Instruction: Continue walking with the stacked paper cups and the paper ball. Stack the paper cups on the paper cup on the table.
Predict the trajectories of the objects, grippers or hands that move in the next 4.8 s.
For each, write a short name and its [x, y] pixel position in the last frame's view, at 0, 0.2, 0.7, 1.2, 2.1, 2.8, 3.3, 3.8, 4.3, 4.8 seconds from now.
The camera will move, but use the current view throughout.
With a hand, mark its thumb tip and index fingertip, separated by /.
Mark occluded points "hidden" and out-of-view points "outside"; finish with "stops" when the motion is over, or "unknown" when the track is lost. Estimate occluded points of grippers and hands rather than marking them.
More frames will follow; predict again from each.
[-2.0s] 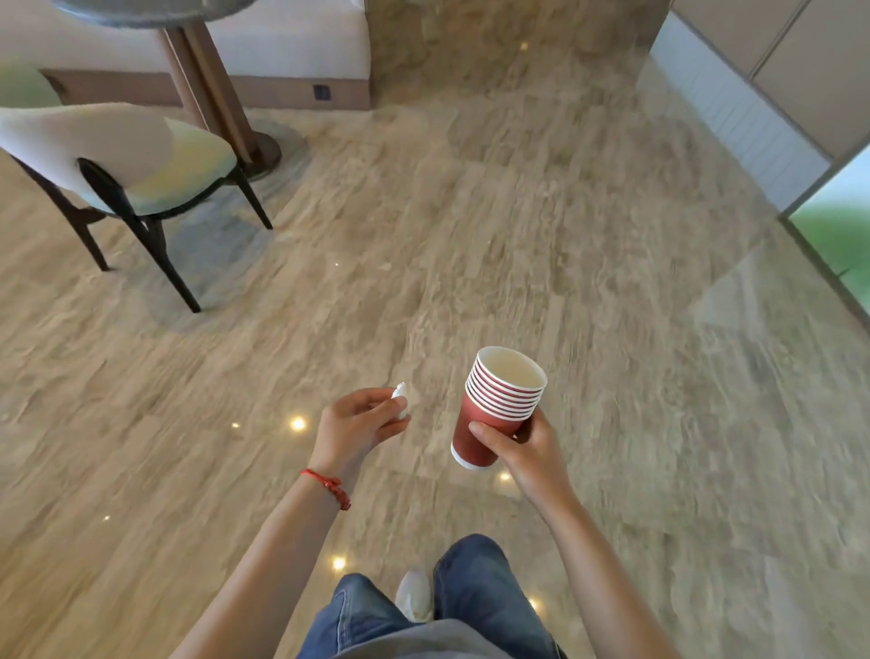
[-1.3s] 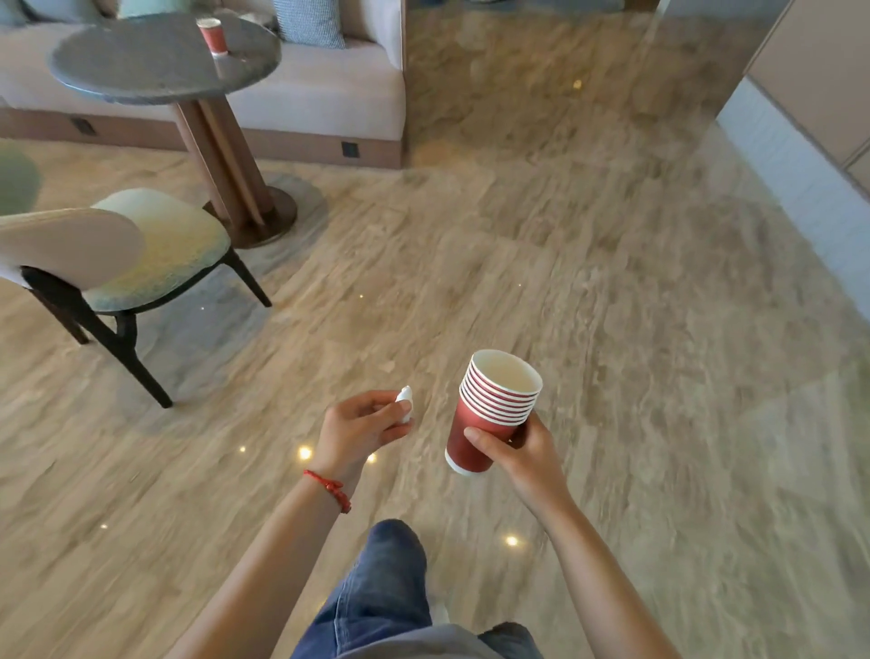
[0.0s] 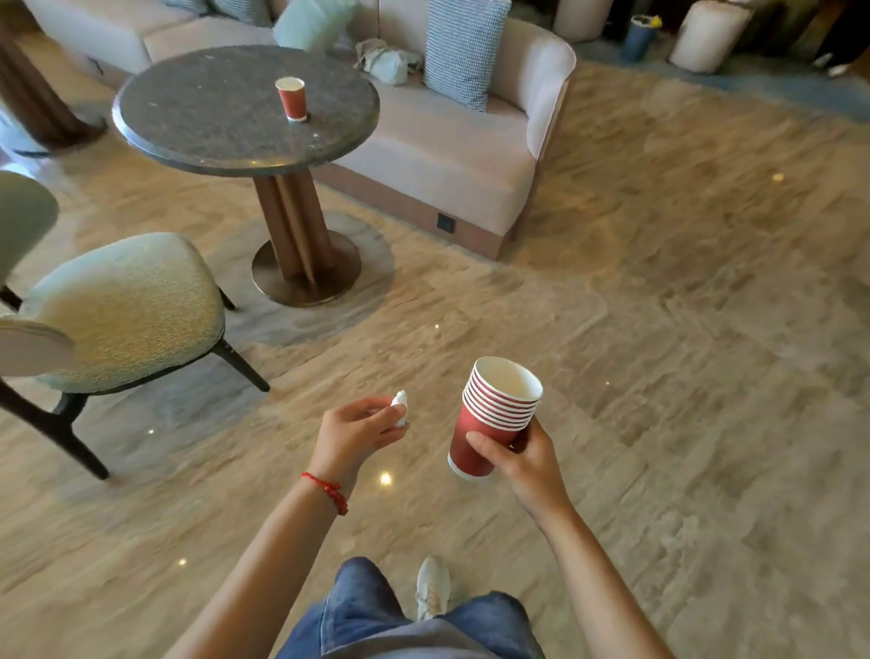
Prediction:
stack of red paper cups: [493, 416] [486, 378] [490, 260] [511, 184] [388, 103] [305, 65] [284, 80] [296, 110] [273, 110] [236, 182]
small white paper ball: [400, 405] [406, 371] [435, 243] [464, 179] [353, 112] [288, 93] [274, 98] [275, 105] [268, 122] [244, 199]
red paper cup: [292, 99] [292, 99] [292, 99] [292, 99] [292, 99] [292, 99] [292, 99] [291, 108] [289, 118] hidden
left hand: [403, 406]/[402, 408] [410, 372]/[409, 372] [437, 244]/[436, 244] [467, 178]/[466, 180] [356, 110]/[355, 111] [290, 92]/[289, 91] [275, 97]/[272, 96] [277, 104]/[273, 104] [269, 121]/[265, 121] [243, 198]/[241, 199]
right hand: [469, 439]/[484, 410] [464, 398]/[478, 375] [469, 270]/[483, 262] [499, 190]/[504, 187] [386, 118]/[385, 104] [305, 76]/[303, 69] [290, 89]/[283, 82] [301, 122]/[292, 109] [288, 125]/[270, 107] [259, 185]/[231, 189]

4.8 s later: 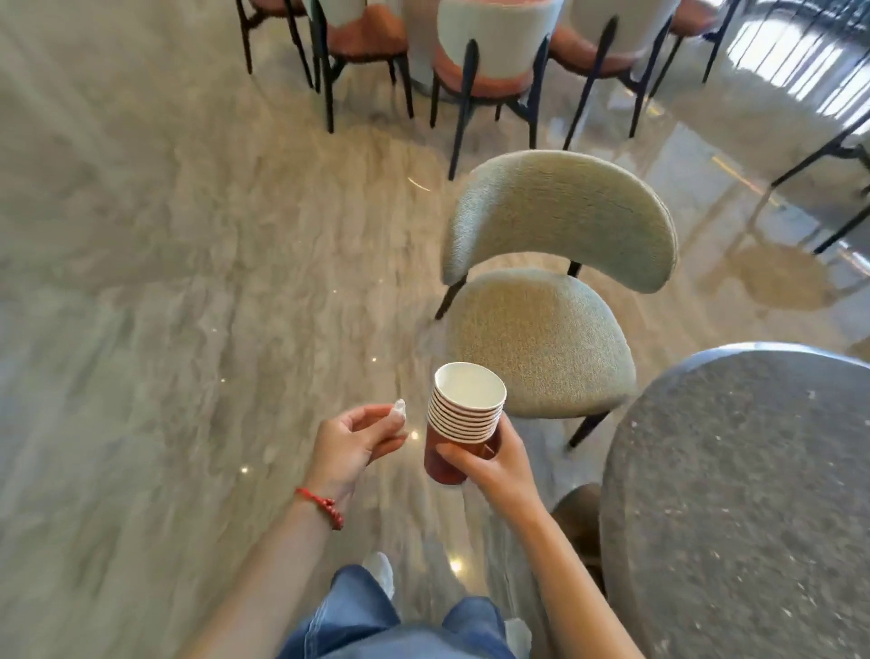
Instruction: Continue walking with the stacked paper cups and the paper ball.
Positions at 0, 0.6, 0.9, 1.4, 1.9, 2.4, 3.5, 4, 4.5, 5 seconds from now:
stack of red paper cups: [464, 419] [344, 272] [346, 192] [366, 142] [394, 90] [451, 76] [576, 60] [664, 60] [726, 54] [782, 55]
small white paper ball: [398, 412] [276, 274] [296, 195] [322, 143] [356, 80] [424, 63] [560, 41] [640, 43] [706, 36] [767, 37]
left hand: [402, 412]/[401, 408] [279, 273]/[277, 272] [299, 197]/[298, 195] [323, 145]/[322, 144] [358, 79]/[357, 82] [426, 62]/[426, 64] [561, 42]/[561, 42] [641, 44]/[642, 45] [707, 37]/[708, 37] [768, 37]/[768, 38]
right hand: [437, 449]/[460, 410] [327, 291]/[344, 270] [332, 204]/[349, 192] [354, 151]/[367, 143] [382, 97]/[395, 91] [438, 80]/[452, 76] [563, 60]/[578, 61] [650, 60]/[664, 61] [713, 53]/[726, 56] [769, 54]/[782, 57]

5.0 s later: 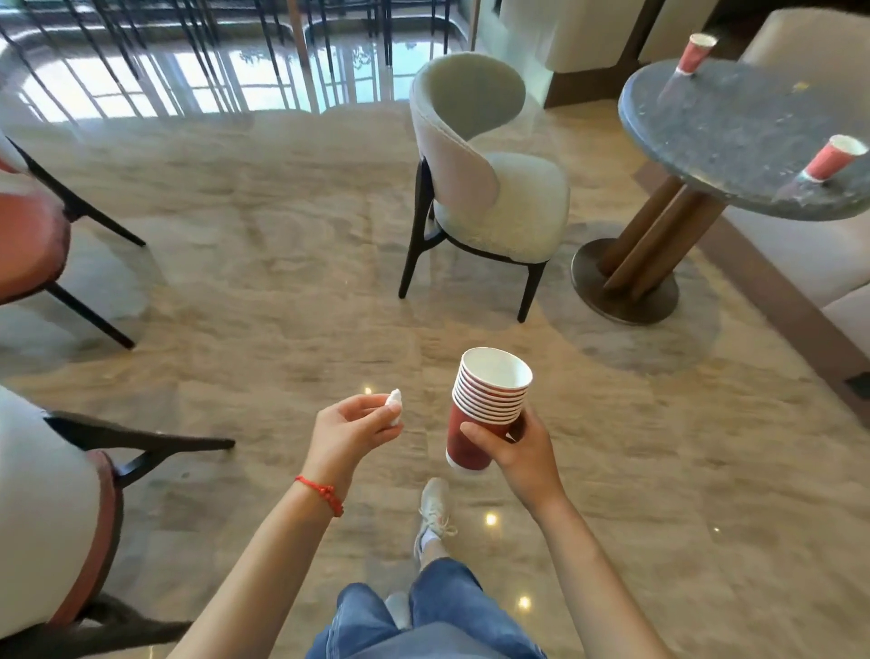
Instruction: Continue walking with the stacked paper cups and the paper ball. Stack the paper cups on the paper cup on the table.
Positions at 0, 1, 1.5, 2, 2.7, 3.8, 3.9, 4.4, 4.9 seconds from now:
stack of red paper cups: [487, 405] [630, 241] [754, 279] outside outside outside outside outside outside
small white paper ball: [394, 402] [582, 193] [709, 226] outside outside outside outside outside outside
left hand: [400, 403]/[400, 402] [586, 194]/[585, 193] [710, 228]/[709, 228] outside outside outside outside outside outside
right hand: [462, 430]/[484, 399] [603, 239]/[627, 244] [728, 262]/[750, 286] outside outside outside outside outside outside

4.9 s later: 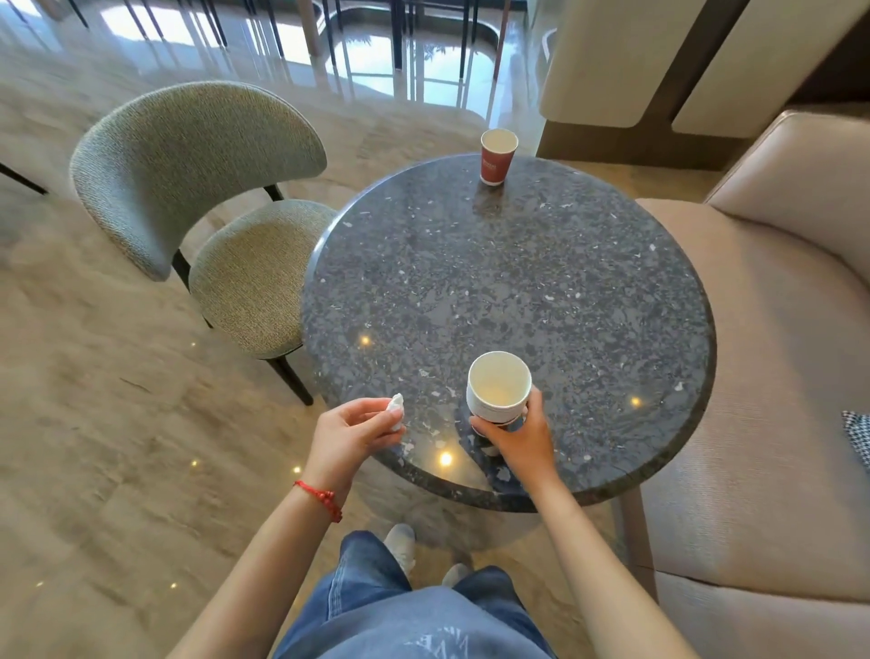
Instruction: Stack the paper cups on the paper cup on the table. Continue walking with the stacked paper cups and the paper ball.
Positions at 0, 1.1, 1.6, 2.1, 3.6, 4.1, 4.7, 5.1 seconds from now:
stack of red paper cups: [498, 390] [408, 441] [118, 494] outside outside [16, 81] [114, 24] [190, 8]
small white paper ball: [396, 408] [299, 495] outside outside outside outside [61, 0] outside
red paper cup: [485, 423] [407, 478] hidden hidden hidden hidden hidden hidden
left hand: [402, 409]/[400, 403] [304, 494]/[303, 489] outside outside outside outside [62, 0]/[64, 1] outside
right hand: [469, 420]/[508, 382] [383, 487]/[405, 429] [105, 555]/[115, 487] outside outside outside/[19, 83] [96, 31]/[115, 28] [172, 12]/[191, 13]

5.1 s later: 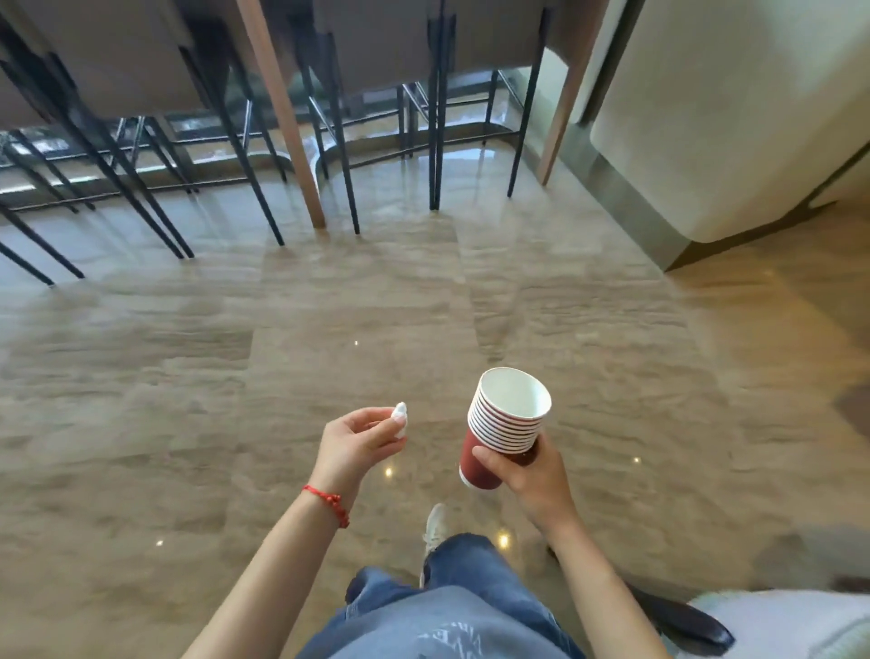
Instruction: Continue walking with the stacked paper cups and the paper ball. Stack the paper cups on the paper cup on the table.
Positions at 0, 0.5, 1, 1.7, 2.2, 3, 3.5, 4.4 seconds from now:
stack of red paper cups: [503, 424] [616, 333] [761, 315] outside outside outside outside outside
small white paper ball: [400, 416] [549, 279] [687, 238] outside outside outside outside outside
left hand: [405, 415]/[405, 415] [556, 278]/[552, 283] [691, 242]/[689, 241] outside outside outside outside outside
right hand: [474, 456]/[496, 425] [582, 343]/[611, 335] [731, 300]/[752, 320] outside outside outside outside outside

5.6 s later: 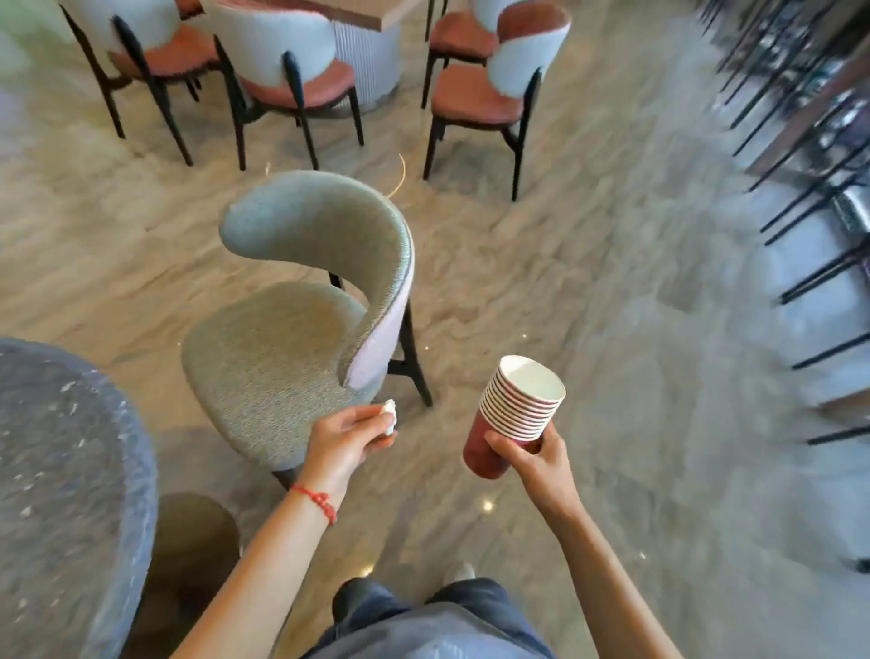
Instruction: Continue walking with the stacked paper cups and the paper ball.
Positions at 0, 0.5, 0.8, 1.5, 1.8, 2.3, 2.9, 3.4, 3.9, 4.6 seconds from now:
stack of red paper cups: [514, 413] [633, 344] [634, 255] [708, 136] [722, 105] [739, 54] [754, 19] outside outside outside
small white paper ball: [389, 414] [544, 323] [560, 225] [651, 112] [673, 86] [695, 38] [720, 6] outside outside outside
left hand: [392, 418]/[392, 410] [547, 324]/[550, 320] [562, 225]/[564, 222] [653, 113]/[655, 112] [676, 86]/[675, 86] [696, 39]/[697, 37] [721, 7]/[723, 6] outside outside outside
right hand: [486, 438]/[502, 410] [605, 358]/[620, 345] [612, 262]/[625, 256] [691, 142]/[701, 138] [705, 112]/[715, 107] [727, 58]/[733, 58] [745, 22]/[748, 22] outside outside outside

